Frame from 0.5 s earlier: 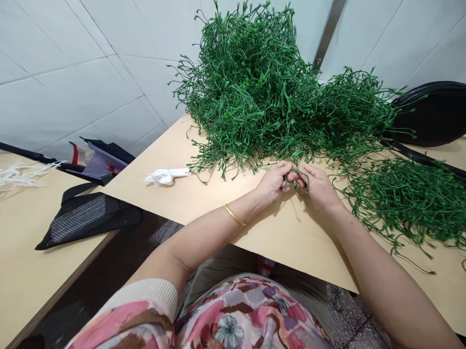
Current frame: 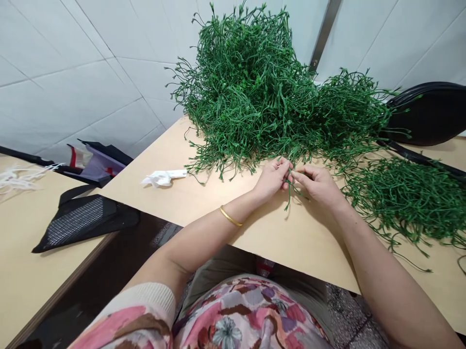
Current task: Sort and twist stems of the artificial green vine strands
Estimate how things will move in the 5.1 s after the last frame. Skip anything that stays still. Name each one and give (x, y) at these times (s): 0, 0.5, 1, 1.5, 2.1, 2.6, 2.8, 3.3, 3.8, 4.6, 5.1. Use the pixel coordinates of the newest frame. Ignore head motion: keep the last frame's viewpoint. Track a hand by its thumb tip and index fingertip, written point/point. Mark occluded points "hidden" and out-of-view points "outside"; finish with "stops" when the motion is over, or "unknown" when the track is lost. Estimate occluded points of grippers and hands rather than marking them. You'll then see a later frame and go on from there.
green plastic vine sprig: hidden hidden hidden (286, 188) (291, 172) (298, 180) (302, 178) (297, 174) (299, 169) (295, 183) (296, 180)
left hand: (290, 161)/(290, 169) (294, 166)/(291, 176) (293, 189)/(292, 189) (289, 161)/(288, 169) (288, 159)/(282, 170) (291, 181)/(294, 187) (299, 182)/(292, 191) (298, 173)/(294, 179) (294, 174)/(292, 181) (294, 179)/(292, 185) (290, 189)/(286, 194)
right hand: (290, 174)/(291, 181) (290, 174)/(295, 182) (301, 195)/(296, 199) (355, 165)/(353, 164) (296, 180)/(296, 183) (302, 181)/(300, 188) (320, 165)/(316, 166) (300, 173)/(296, 175) (310, 169)/(305, 169) (296, 175)/(298, 181) (296, 184)/(299, 195)

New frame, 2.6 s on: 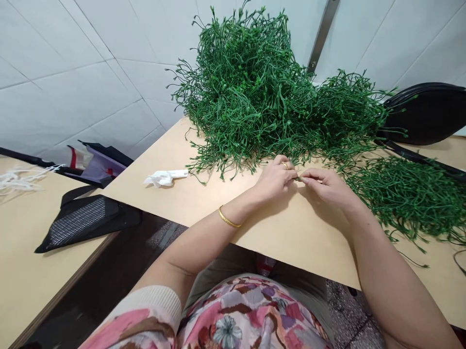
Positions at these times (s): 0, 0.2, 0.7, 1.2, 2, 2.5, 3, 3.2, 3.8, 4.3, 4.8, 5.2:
green plastic vine sprig: (298, 178) (302, 176) (298, 173) (299, 168) (295, 181) (296, 179) (299, 181) (304, 176) (302, 184) (399, 163) hidden hidden
thin green branched stem: hidden hidden hidden hidden hidden hidden hidden hidden hidden (284, 176) (277, 201) (276, 206)
left hand: (291, 180)/(294, 186) (299, 180)/(292, 189) (298, 171)/(295, 178) (294, 173)/(292, 180) (295, 177)/(292, 184) (290, 187)/(287, 192) (281, 185)/(278, 190) (292, 182)/(288, 189) (302, 183)/(294, 192) (301, 199)/(296, 206) (302, 259)/(301, 255) (313, 275)/(309, 266)
right hand: (302, 180)/(300, 187) (319, 164)/(315, 165) (300, 171)/(296, 174) (310, 168)/(304, 167) (296, 174)/(298, 179) (296, 183)/(299, 193) (297, 197)/(310, 204) (303, 175)/(308, 185) (300, 166)/(301, 177) (385, 167)/(397, 175) (296, 217)/(296, 210) (302, 224)/(296, 212)

